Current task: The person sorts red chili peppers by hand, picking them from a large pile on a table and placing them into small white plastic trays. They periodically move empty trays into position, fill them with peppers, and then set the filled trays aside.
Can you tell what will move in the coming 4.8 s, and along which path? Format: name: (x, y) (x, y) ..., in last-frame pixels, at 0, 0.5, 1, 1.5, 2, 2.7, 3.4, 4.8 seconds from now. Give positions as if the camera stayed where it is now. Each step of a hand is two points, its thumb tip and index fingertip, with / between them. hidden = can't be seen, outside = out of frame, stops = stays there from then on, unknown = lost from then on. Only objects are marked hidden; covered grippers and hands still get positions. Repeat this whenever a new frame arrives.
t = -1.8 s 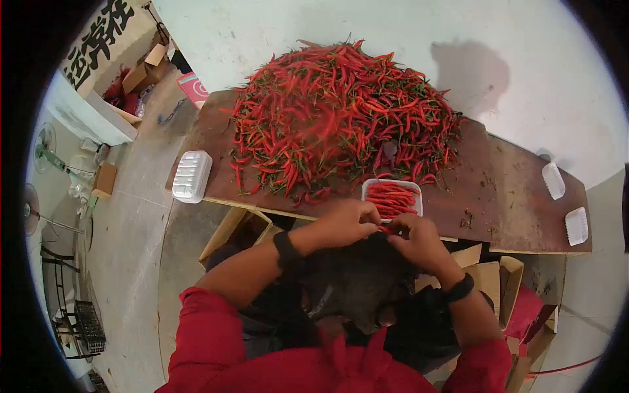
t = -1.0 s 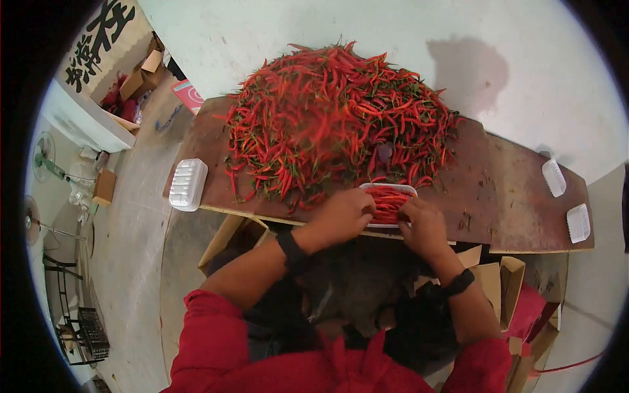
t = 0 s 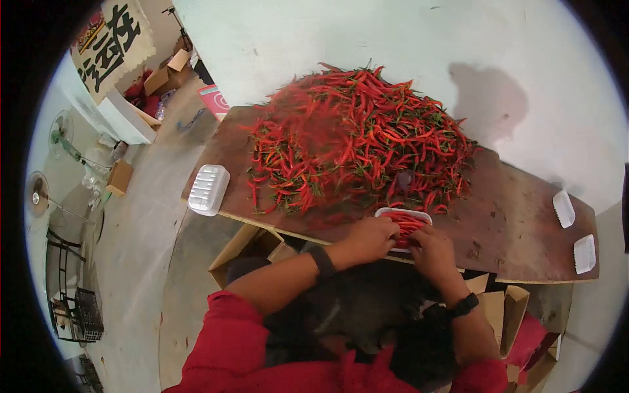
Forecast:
red chili pepper: hidden hidden hidden hidden hidden hidden (335, 199) (361, 210)
left hand: (392, 242)/(392, 237) (392, 241)/(392, 236) (394, 241)/(393, 236) (394, 240)/(393, 235) (395, 241)/(394, 237) (328, 211)/(326, 207) (328, 203)/(323, 196) (346, 225)/(349, 210)
right hand: (412, 249)/(413, 239) (414, 249)/(413, 239) (417, 245)/(416, 240) (415, 242)/(415, 238) (412, 243)/(411, 238) (421, 236)/(424, 235) (381, 246)/(384, 244) (358, 218)/(364, 215)

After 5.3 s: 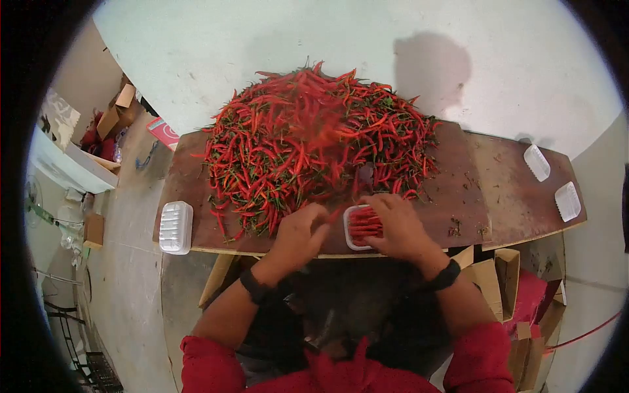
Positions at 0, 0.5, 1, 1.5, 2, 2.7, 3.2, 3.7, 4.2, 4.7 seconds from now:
white plastic tray filled with chilies: (374, 226) (373, 226) (372, 229) (411, 203) (503, 163) (480, 145) (476, 144) (475, 141) stops
red chili pepper: (333, 216) (356, 215) (359, 212) (362, 209) (376, 228) (385, 230) stops
left hand: (327, 226)/(324, 217) (349, 225)/(348, 217) (348, 223)/(345, 215) (349, 225)/(348, 216) (371, 236)/(369, 228) (382, 239)/(380, 232) (382, 242)/(380, 236) stops
right hand: (368, 237)/(368, 200) (383, 251)/(373, 203) (374, 253)/(366, 206) (415, 226)/(415, 176) (501, 180)/(507, 145) (481, 160)/(485, 129) (488, 156)/(490, 134) (487, 154)/(491, 133) (480, 139)/(476, 123) (477, 140)/(473, 128)

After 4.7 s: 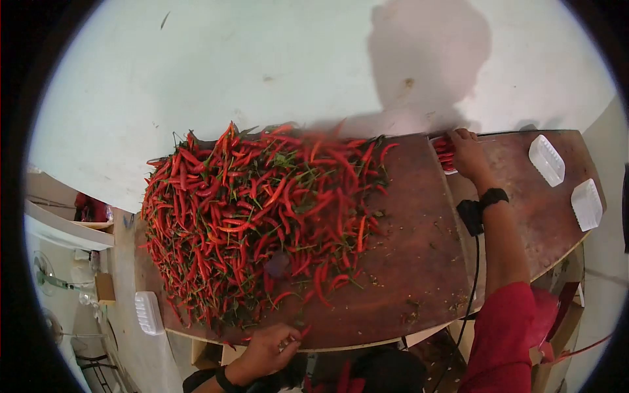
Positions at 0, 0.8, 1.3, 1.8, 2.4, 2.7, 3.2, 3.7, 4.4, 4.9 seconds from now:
white ribbed plastic tray: hidden hidden hidden hidden hidden hidden hidden hidden (128, 304) (226, 361)
white ribbed plastic tray: hidden hidden hidden hidden hidden hidden hidden hidden (123, 310) (212, 373)
red chili pepper: (305, 332) (284, 330) (239, 351) (250, 355) (256, 347) (252, 355) (252, 356) (252, 359) (253, 360) (251, 368)
left hand: (297, 345)/(297, 338) (283, 341)/(281, 319) (239, 360)/(233, 341) (141, 307)/(130, 300) (148, 307)/(132, 301) (147, 310)/(130, 302) (151, 309)/(137, 302) (146, 309)/(130, 302) (139, 308)/(123, 302) (225, 358)/(229, 324)
right hand: (459, 150)/(450, 133) (441, 153)/(436, 142) (255, 369)/(240, 343) (255, 367)/(254, 349) (267, 361)/(263, 346) (261, 367)/(257, 353) (261, 368)/(258, 353) (262, 369)/(257, 355) (262, 371)/(259, 357) (244, 380)/(245, 363)

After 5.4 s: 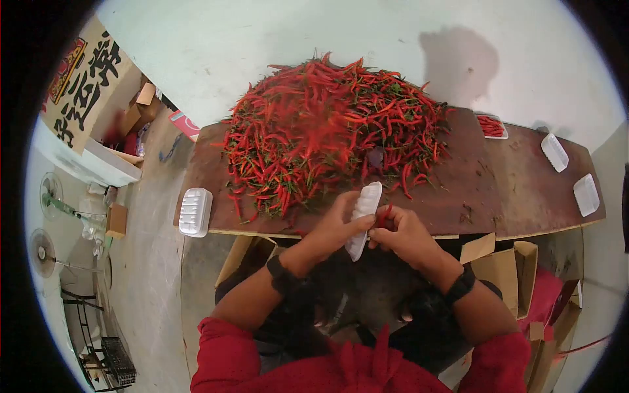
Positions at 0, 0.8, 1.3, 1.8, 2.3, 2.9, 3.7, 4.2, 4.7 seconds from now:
white ribbed plastic tray: (365, 220) (403, 191) (408, 184) (375, 208) (374, 210) stops
white ribbed plastic tray: (362, 218) (358, 214) (363, 221) (228, 179) (211, 182) stops
red chili pepper: (384, 214) (428, 188) (421, 185) (398, 208) (376, 230) (377, 204) (392, 191) (389, 195) (384, 193)
left hand: (370, 217)/(361, 194) (348, 195)/(368, 198) (347, 211)/(349, 194) (212, 183)/(208, 173) (204, 182)/(194, 176) (372, 213)/(372, 204) (380, 198)/(377, 193) (374, 200)/(373, 196) (378, 198)/(376, 193)
right hand: (370, 232)/(369, 225) (416, 199)/(414, 191) (420, 200)/(416, 186) (388, 229)/(386, 222) (388, 231)/(385, 224) (387, 209)/(382, 198) (409, 201)/(407, 190) (407, 212)/(402, 201) (411, 207)/(409, 199)

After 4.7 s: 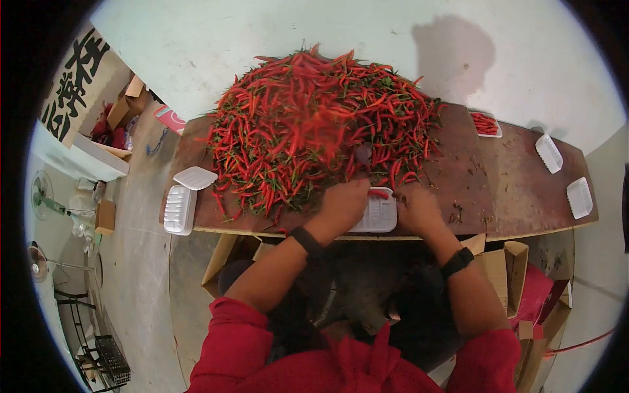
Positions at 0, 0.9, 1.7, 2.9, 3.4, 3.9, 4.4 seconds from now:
red chili pepper: hidden (398, 172) (368, 202) (367, 206) (364, 196) (364, 196) (358, 196)
left hand: (366, 196)/(363, 191) (361, 189)/(360, 174) (353, 210)/(350, 206) (354, 214)/(356, 204) (347, 200)/(345, 195) (350, 196)/(347, 192) (345, 193)/(344, 186)
right hand: (400, 206)/(398, 198) (408, 177)/(404, 164) (390, 205)/(380, 196) (373, 211)/(365, 205) (384, 201)/(382, 191) (388, 208)/(382, 198) (387, 204)/(385, 196)

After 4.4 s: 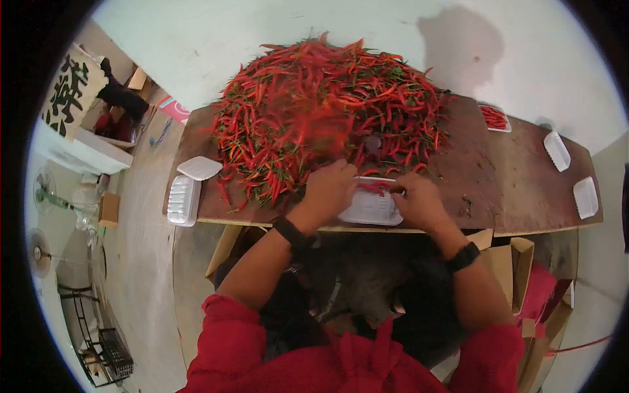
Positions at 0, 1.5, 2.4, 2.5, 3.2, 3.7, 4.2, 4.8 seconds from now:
red chili pepper: hidden hidden (338, 155) (334, 155) (350, 160) (396, 177) (397, 183) (379, 205)
left hand: (354, 184)/(353, 176) (361, 175)/(361, 168) (324, 178)/(333, 168) (319, 180)/(325, 168) (336, 195)/(340, 181) (371, 206)/(371, 198) (396, 244)/(391, 235) (361, 205)/(363, 199)
right hand: (397, 196)/(394, 188) (406, 278)/(406, 273) (425, 312)/(417, 299) (440, 341)/(429, 326) (489, 378)/(461, 379) (384, 191)/(379, 185) (401, 185)/(386, 184) (385, 204)/(376, 208)

